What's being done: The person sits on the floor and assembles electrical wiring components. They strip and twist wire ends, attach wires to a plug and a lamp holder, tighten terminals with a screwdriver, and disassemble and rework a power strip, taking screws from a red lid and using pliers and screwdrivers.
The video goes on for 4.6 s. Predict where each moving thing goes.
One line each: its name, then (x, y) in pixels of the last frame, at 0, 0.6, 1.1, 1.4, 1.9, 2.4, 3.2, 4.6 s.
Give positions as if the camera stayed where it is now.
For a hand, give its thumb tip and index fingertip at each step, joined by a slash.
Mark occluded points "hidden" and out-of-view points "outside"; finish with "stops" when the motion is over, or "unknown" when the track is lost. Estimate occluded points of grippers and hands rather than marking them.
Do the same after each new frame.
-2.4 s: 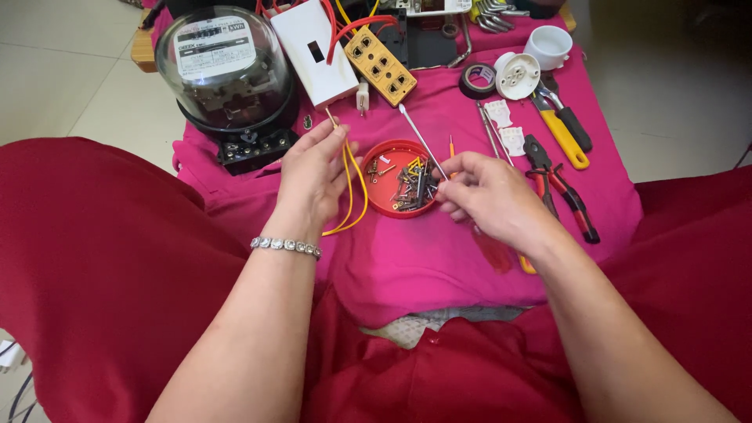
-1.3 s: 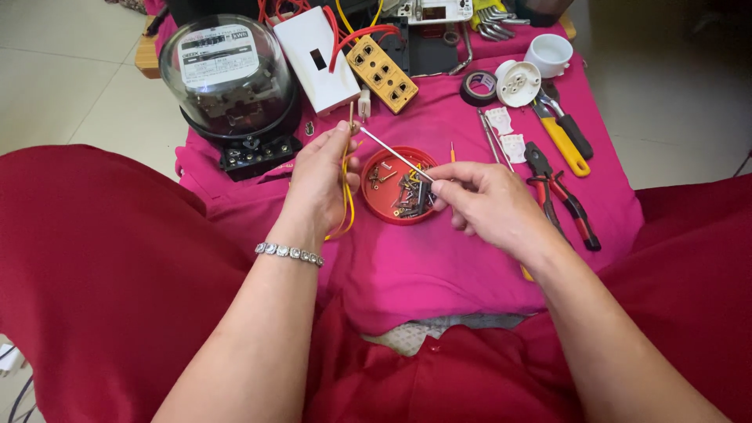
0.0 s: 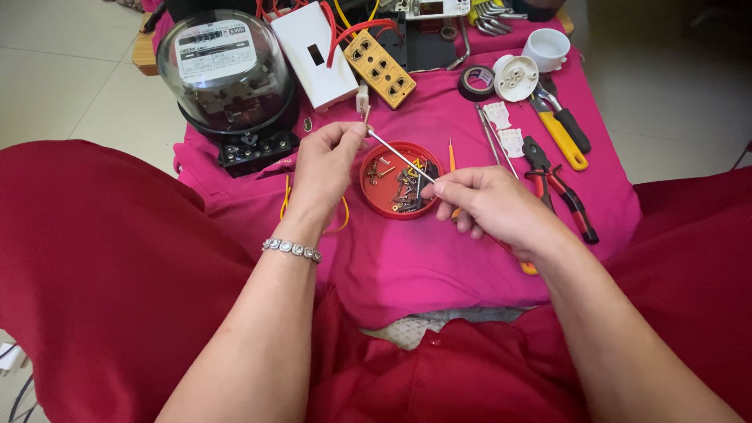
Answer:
pair of yellow wires: (323, 217) (320, 216) (312, 217) stops
left hand: (360, 131)/(371, 136) (372, 145)/(376, 147) (375, 151)/(377, 157) (379, 152)/(379, 161) (380, 153)/(383, 159) (381, 154)/(385, 157) (388, 150)/(390, 146) (393, 153)/(391, 151)
right hand: (441, 186)/(429, 191) (459, 192)/(448, 188) (446, 188)/(440, 201) (439, 193)/(435, 198) (442, 191)/(434, 198) (440, 187)/(433, 201) (438, 196)/(437, 186) (434, 192)/(435, 183)

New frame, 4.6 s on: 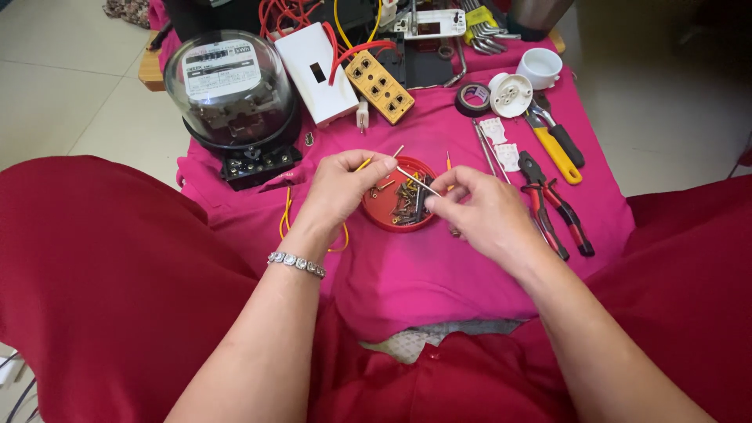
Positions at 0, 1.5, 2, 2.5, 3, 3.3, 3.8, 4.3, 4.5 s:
red-handled screwdriver: (452, 203) (446, 201) (472, 193) (471, 199) (474, 211) (445, 241) (485, 198) (491, 189) (492, 192)
pair of yellow wires: (308, 230) (304, 229) (279, 221) (279, 236) (363, 202) (376, 195) (435, 170) (442, 159) (443, 158)
left hand: (394, 167)/(391, 164) (394, 169)/(393, 167) (351, 146)/(347, 144) (379, 182)/(377, 180) (325, 103)/(355, 105) (292, 115)/(343, 98) (318, 113)/(319, 115) (369, 125)/(375, 125) (370, 128)/(371, 123)
right hand: (434, 205)/(434, 196) (435, 198)/(429, 198) (455, 188)/(453, 190) (459, 193)/(454, 195) (453, 180)/(440, 192) (398, 200)/(401, 222) (450, 146)/(442, 157) (465, 134)/(449, 141) (465, 136)/(452, 145)

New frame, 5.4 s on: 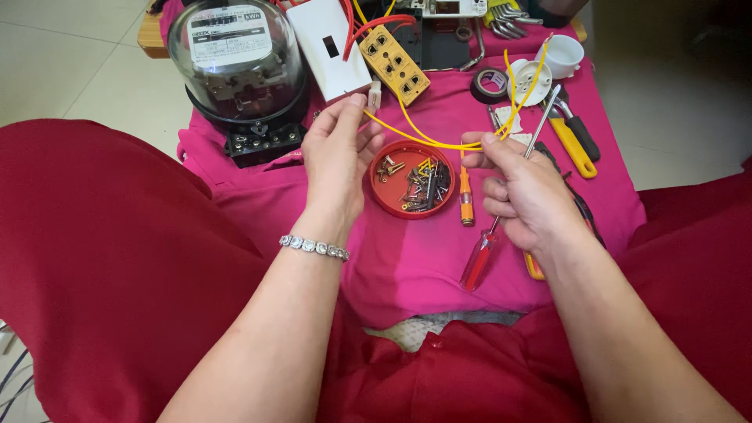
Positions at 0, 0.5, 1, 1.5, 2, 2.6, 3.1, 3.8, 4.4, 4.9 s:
red-handled screwdriver: (513, 187) (514, 189) (508, 189) (503, 198) (507, 192) (501, 197) (505, 194) (506, 194) (501, 194) (465, 132)
pair of yellow wires: (461, 146) (465, 145) (453, 152) (442, 160) (444, 161) (454, 152) (454, 151) (295, 195) (275, 198) (275, 198)
left hand: (358, 96)/(361, 100) (355, 94)/(364, 96) (319, 93)/(361, 89) (341, 83)/(370, 85) (358, 96)/(365, 99) (330, 96)/(341, 93) (380, 101)/(380, 115) (289, 100)/(305, 109) (406, 133)/(412, 124) (455, 182)/(449, 192)
right hand: (486, 130)/(474, 140) (493, 133)/(484, 142) (483, 141)/(459, 142) (480, 145)/(456, 150) (476, 139)/(462, 146) (472, 138)/(463, 149) (479, 133)/(468, 143) (481, 131)/(460, 141) (496, 120)/(459, 142) (449, 107)/(438, 115)

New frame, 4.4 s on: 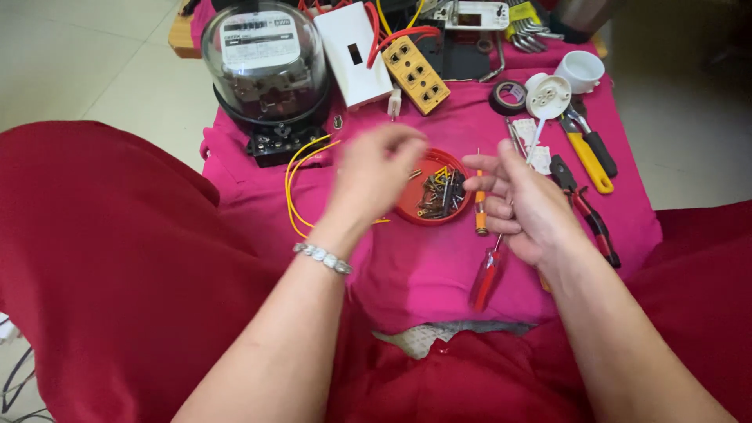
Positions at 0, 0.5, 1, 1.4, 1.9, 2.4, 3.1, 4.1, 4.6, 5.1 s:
red-handled screwdriver: (509, 211) (475, 149) (468, 113) (454, 98) (503, 110) (501, 129) (476, 223) (453, 221) stops
yellow power strip: (415, 75) (415, 75) (415, 75) (403, 72) (435, 82) (386, 118) (359, 125) (378, 131) (379, 126) (380, 124)
left hand: (417, 148)/(424, 139) (464, 197)/(457, 207) (405, 140)/(406, 137) (396, 135)/(402, 131) (394, 130)/(395, 132) (359, 104)/(358, 107) (349, 125)/(330, 120) (374, 153)/(355, 137) (375, 148)/(357, 126) (375, 148)/(360, 125)
right hand: (506, 138)/(469, 158) (461, 124)/(449, 131) (426, 105)/(452, 89) (413, 106)/(438, 88) (456, 87)/(464, 113) (444, 140)/(473, 99) (480, 231)/(469, 209) (455, 232)/(448, 209) (470, 215)/(441, 203) (466, 221)/(444, 206)

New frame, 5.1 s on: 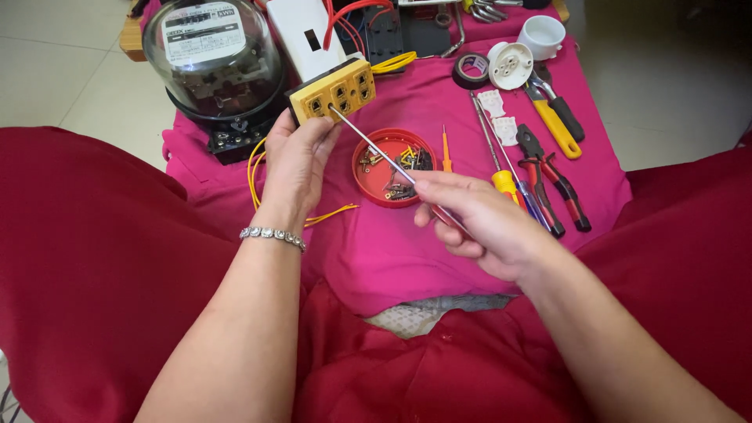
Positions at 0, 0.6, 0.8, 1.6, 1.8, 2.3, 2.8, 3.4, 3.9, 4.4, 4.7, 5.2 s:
red-handled screwdriver: (411, 181) (419, 183) (420, 182) (420, 184) (413, 187) (407, 195) (415, 200) (425, 197) (430, 205) (432, 204) (429, 205) (443, 207)
yellow power strip: (333, 94) (340, 98) (340, 104) (339, 99) (342, 97) (339, 97) (352, 99) (362, 103) (366, 107) (364, 109) (360, 109) (357, 108)
left hand: (334, 120)/(318, 99) (340, 131)/(328, 106) (342, 130)/(330, 109) (330, 128)/(330, 108) (331, 127)/(332, 103) (340, 122)/(327, 103) (349, 126)/(339, 102) (354, 132)/(347, 103) (358, 137)/(355, 107) (359, 138)/(356, 110) (355, 136)/(352, 110) (351, 136)/(347, 102)
right hand: (423, 182)/(405, 172) (427, 197)/(410, 177) (426, 203)/(408, 175) (425, 210)/(416, 170) (434, 190)/(403, 172) (414, 202)/(401, 185) (413, 197)/(405, 213) (416, 192)/(416, 195) (412, 190)/(413, 190) (409, 185)/(416, 178) (406, 188)/(412, 180) (413, 171)/(405, 177)

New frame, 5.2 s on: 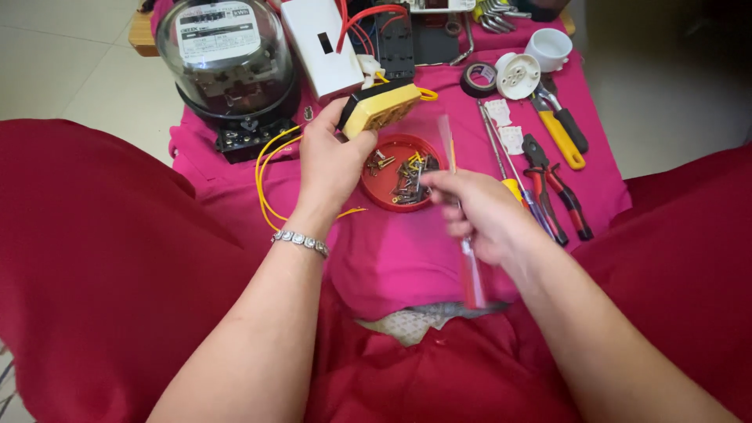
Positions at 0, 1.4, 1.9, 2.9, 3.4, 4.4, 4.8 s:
red-handled screwdriver: (459, 211) (438, 178) (445, 192) (414, 202) (420, 199) (416, 211) (395, 191)
yellow power strip: (380, 108) (336, 94) (348, 110) (341, 97) (341, 92) (332, 102) (294, 84)
left hand: (372, 137)/(370, 102) (334, 106)/(327, 101) (319, 94)/(326, 110) (357, 105)/(318, 87) (360, 106)/(328, 86) (363, 121)/(317, 98) (316, 98)/(278, 78)
right hand: (431, 174)/(423, 179) (406, 138)/(411, 148) (433, 161)/(426, 161) (399, 178)/(385, 169) (409, 159)/(381, 153) (387, 193)/(385, 180) (408, 213)/(380, 203)

